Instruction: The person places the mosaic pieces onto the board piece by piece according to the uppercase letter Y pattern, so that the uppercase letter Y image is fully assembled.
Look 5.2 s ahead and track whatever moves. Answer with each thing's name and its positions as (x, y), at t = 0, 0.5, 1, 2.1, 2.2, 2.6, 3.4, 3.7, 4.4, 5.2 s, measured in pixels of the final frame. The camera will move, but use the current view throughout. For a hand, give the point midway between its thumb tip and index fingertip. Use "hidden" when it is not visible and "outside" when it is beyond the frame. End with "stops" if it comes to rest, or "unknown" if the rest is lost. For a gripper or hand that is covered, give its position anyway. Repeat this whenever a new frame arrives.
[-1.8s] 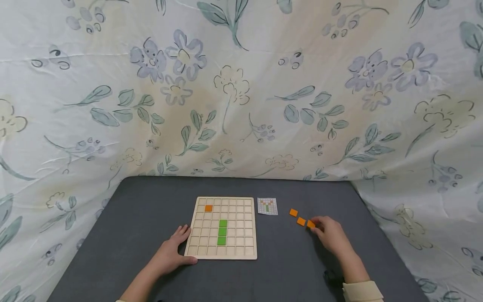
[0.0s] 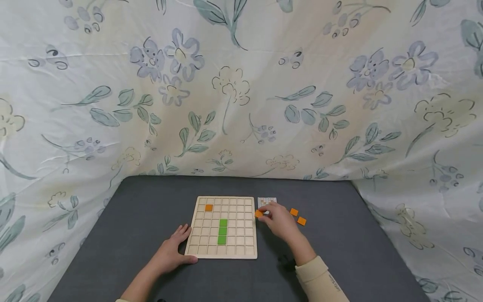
orange square mosaic tile: (259, 214) (247, 216) (242, 216) (221, 212) (219, 212) (218, 217) stops
right hand: (260, 216) (249, 218) (242, 218) (220, 214) (219, 214) (217, 218) (221, 215) (225, 218) (242, 219) (266, 216)

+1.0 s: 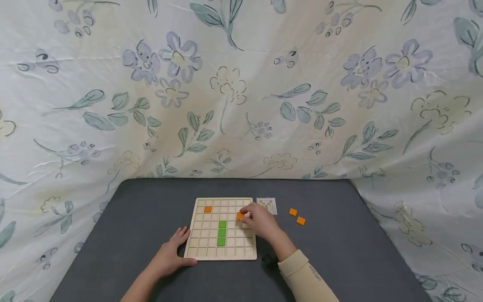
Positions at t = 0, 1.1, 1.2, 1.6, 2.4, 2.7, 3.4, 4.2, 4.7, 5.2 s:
orange square mosaic tile: (241, 216) (219, 213) (218, 213) (217, 218) stops
right hand: (241, 218) (219, 215) (218, 215) (216, 219) (220, 216) (224, 219) (241, 220) (265, 216) (284, 216) (302, 220)

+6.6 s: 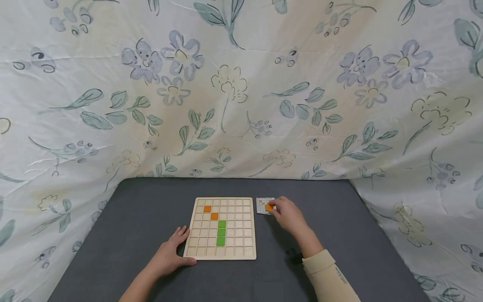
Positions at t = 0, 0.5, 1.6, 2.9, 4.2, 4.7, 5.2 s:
orange square mosaic tile: (269, 207) (251, 209) (231, 217) stops
orange square mosaic tile: (293, 212) (293, 212) (293, 212) hidden (292, 213) (282, 206) (271, 205)
right hand: (270, 210) (251, 211) (231, 219) (278, 208) (294, 215) (283, 209) (272, 208)

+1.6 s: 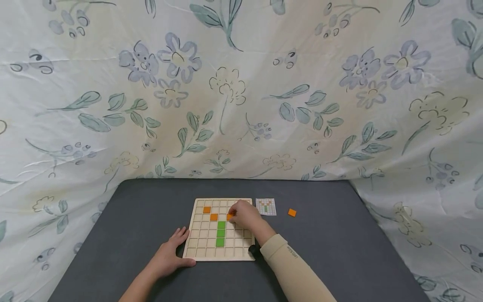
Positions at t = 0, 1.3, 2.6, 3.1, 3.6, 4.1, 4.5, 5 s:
orange square mosaic tile: (292, 212) hidden (291, 213) (281, 206) (270, 205) (259, 205) (251, 207) (237, 210)
right hand: (230, 219) (277, 208) (293, 215) (282, 209) (271, 208) (261, 207) (251, 208) (237, 211)

